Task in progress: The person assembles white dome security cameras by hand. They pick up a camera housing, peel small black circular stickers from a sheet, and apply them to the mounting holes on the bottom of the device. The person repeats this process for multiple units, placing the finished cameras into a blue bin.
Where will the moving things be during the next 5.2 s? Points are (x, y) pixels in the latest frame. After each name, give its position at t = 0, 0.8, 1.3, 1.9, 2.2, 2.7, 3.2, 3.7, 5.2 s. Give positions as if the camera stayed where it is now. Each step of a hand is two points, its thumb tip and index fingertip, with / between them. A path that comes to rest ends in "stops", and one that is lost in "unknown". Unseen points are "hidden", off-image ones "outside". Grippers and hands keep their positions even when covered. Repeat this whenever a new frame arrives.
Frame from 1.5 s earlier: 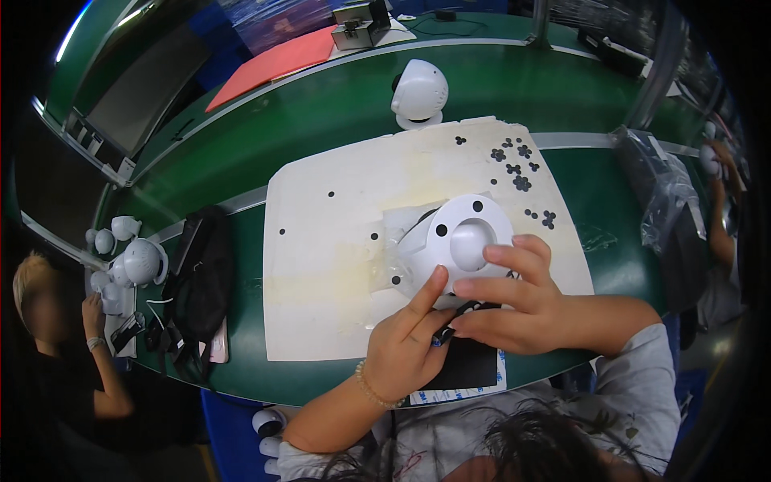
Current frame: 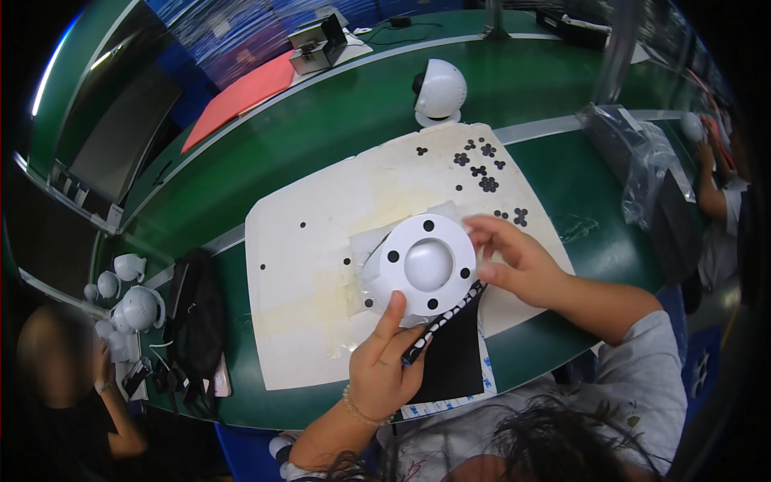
white dome camera: (422, 264) (242, 141) (589, 78) stops
white dome camera: (440, 93) (440, 93) (499, 77) (424, 259) (417, 271) (417, 271) (417, 271) (417, 271) (423, 269)
black sticker sheet: (451, 357) (471, 341) (460, 346) (463, 363) (461, 365) (444, 382) (441, 391) (437, 390) (457, 358)
left hand: (420, 342)/(419, 328) (437, 345)/(443, 325) (435, 345)/(428, 317) (436, 367)/(437, 343) (427, 356)/(429, 338) (419, 353)/(415, 339) (428, 356)/(413, 343) (423, 353)/(409, 341) (430, 351)/(425, 341)
right hand: (479, 277)/(464, 248) (395, 124)/(391, 121) (473, 117)/(482, 103) (434, 222)/(417, 201) (444, 261)/(428, 230) (455, 362)/(443, 363) (455, 362)/(435, 369) (450, 371)/(428, 376) (460, 240)/(434, 207)

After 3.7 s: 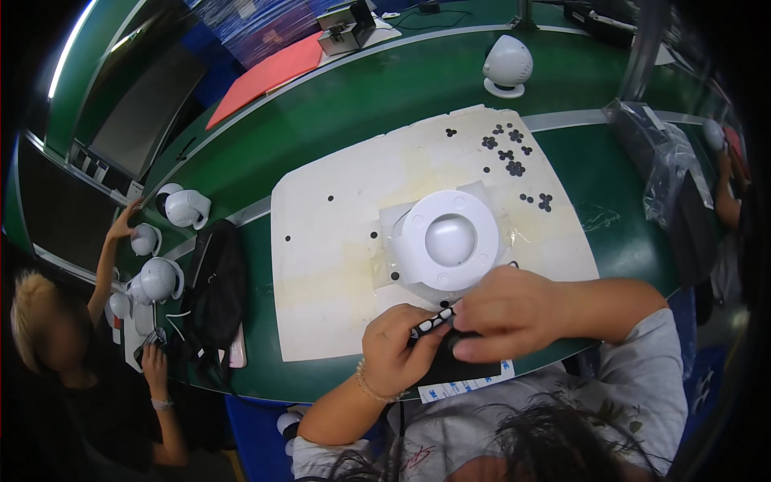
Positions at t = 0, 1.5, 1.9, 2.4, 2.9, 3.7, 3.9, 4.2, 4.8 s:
black sticker sheet: (459, 363) (478, 334) (475, 338) (472, 341) (469, 347) (477, 347) (477, 348) (479, 337) (479, 339)
left hand: (445, 326)/(433, 312) (451, 326)/(448, 315) (453, 323)/(449, 313) (451, 318)/(446, 308) (456, 315)/(437, 309) (456, 326)/(441, 314) (450, 323)/(434, 315) (452, 320)/(437, 311) (450, 314)/(435, 309)
right hand: (473, 344)/(454, 345) (488, 213)/(467, 176) (453, 227)/(426, 192) (468, 251)/(442, 235) (470, 279)/(471, 274) (486, 320)/(480, 297) (497, 315)/(493, 310) (504, 259)/(502, 253) (506, 266)/(502, 242)

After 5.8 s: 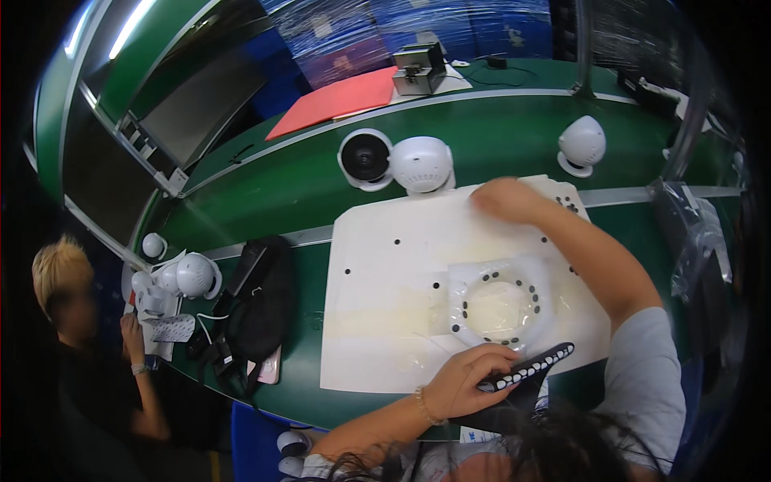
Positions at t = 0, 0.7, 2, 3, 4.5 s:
white dome camera: (422, 165) (486, 149) (531, 295) (531, 295) (523, 303)
black sticker sheet: (512, 395) (503, 403) (514, 387) (502, 374) (509, 387)
left hand: (508, 384)/(507, 368) (503, 381)/(526, 360) (479, 367)/(478, 355) (468, 357)/(461, 350) (481, 378)/(501, 356)
right hand: (480, 206)/(479, 204) (503, 144)/(504, 138) (549, 361)/(552, 352) (561, 336)/(559, 321) (542, 288)/(530, 248)

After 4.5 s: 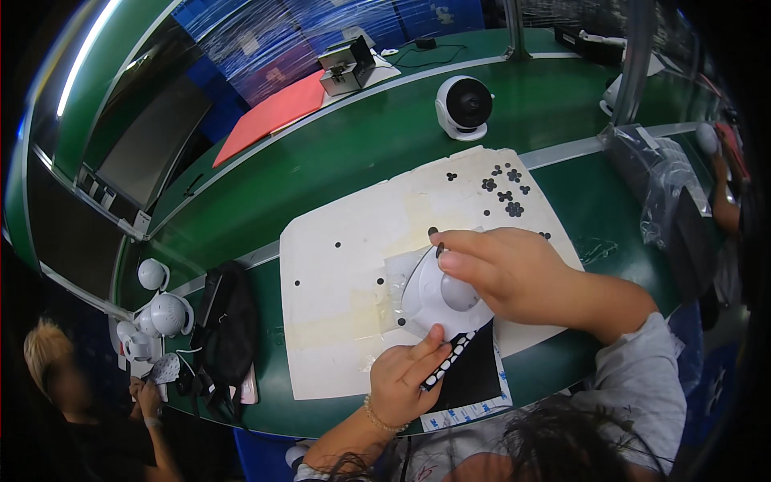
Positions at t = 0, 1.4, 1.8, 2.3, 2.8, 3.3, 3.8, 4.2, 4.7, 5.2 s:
white dome camera: (446, 293) (444, 293) (444, 295) (453, 295) (456, 293) (458, 291) (457, 291) (469, 181) (492, 109) hidden
black sticker sheet: (465, 375) (466, 380) (466, 382) (467, 378) (465, 379) (470, 373) (471, 369) (457, 373) (455, 355) (487, 307)
left hand: (436, 369)/(447, 346) (441, 361)/(442, 352) (445, 362)/(440, 354) (445, 366)/(435, 358) (443, 369)/(423, 369) (447, 366)/(438, 361) (449, 363)/(439, 358) (453, 352)/(440, 343) (436, 319)/(429, 298) (303, 422)/(273, 420)
right hand: (471, 272)/(435, 236) (481, 318)/(482, 312) (479, 325)/(479, 315) (491, 348)/(483, 323) (504, 339)/(500, 336) (502, 286)/(496, 283) (507, 284)/(501, 257) (506, 168)/(495, 164) (479, 150)/(479, 150) (509, 261)/(501, 235)

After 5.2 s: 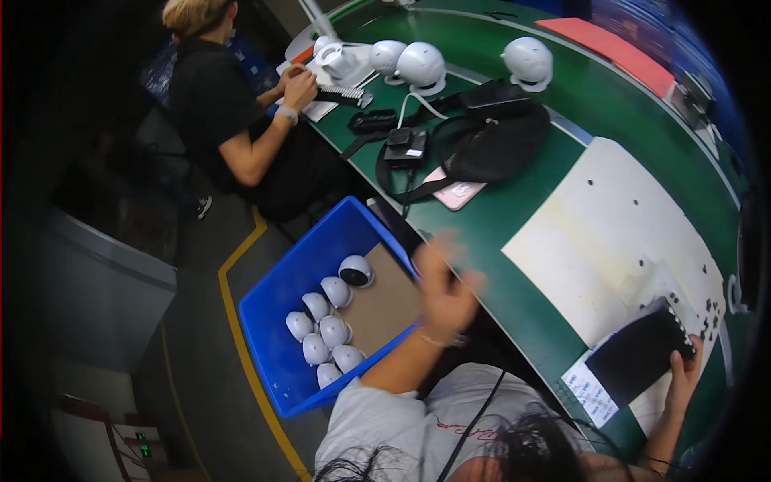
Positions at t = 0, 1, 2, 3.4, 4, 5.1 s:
white dome camera: (335, 331) (340, 324) (694, 340) (689, 332) stops
black sticker sheet: (634, 360) (622, 363) (633, 404) (636, 383) (627, 389) (637, 393)
left hand: (477, 276)/(457, 246) (352, 333)/(327, 315) (637, 354)/(672, 272) (625, 346)/(627, 329) (617, 354)/(634, 346) (622, 359)/(637, 351)
right hand: (675, 356)/(686, 336) (669, 351)/(674, 340) (659, 403)/(665, 394) (665, 391)/(674, 380) (650, 393)/(662, 379) (664, 385)/(688, 372)

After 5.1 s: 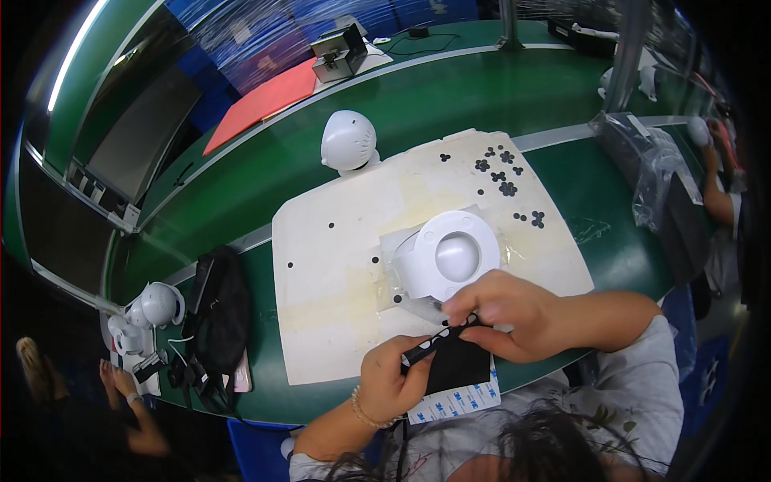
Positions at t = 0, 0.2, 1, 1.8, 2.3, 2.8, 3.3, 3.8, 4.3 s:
white dome camera: (448, 257) (448, 257) (449, 267) (439, 272) (437, 266) (442, 263) (446, 263) stops
black sticker sheet: (453, 368) (450, 371) (466, 356) (464, 359) (463, 358) (462, 362) (463, 363) (464, 359) (469, 355)
left hand: (423, 352)/(423, 335) (425, 355)/(424, 334) (426, 364)/(435, 344) (436, 355)/(435, 337) (437, 353)/(436, 334) (440, 348)/(436, 335) stops
right hand: (469, 333)/(455, 319) (480, 377)/(458, 348) (484, 230)/(467, 162) (447, 251)/(419, 198) (471, 265)/(452, 247) (467, 301)/(466, 295) (479, 313)/(470, 294) (487, 324)/(487, 321) (498, 285)/(495, 277)

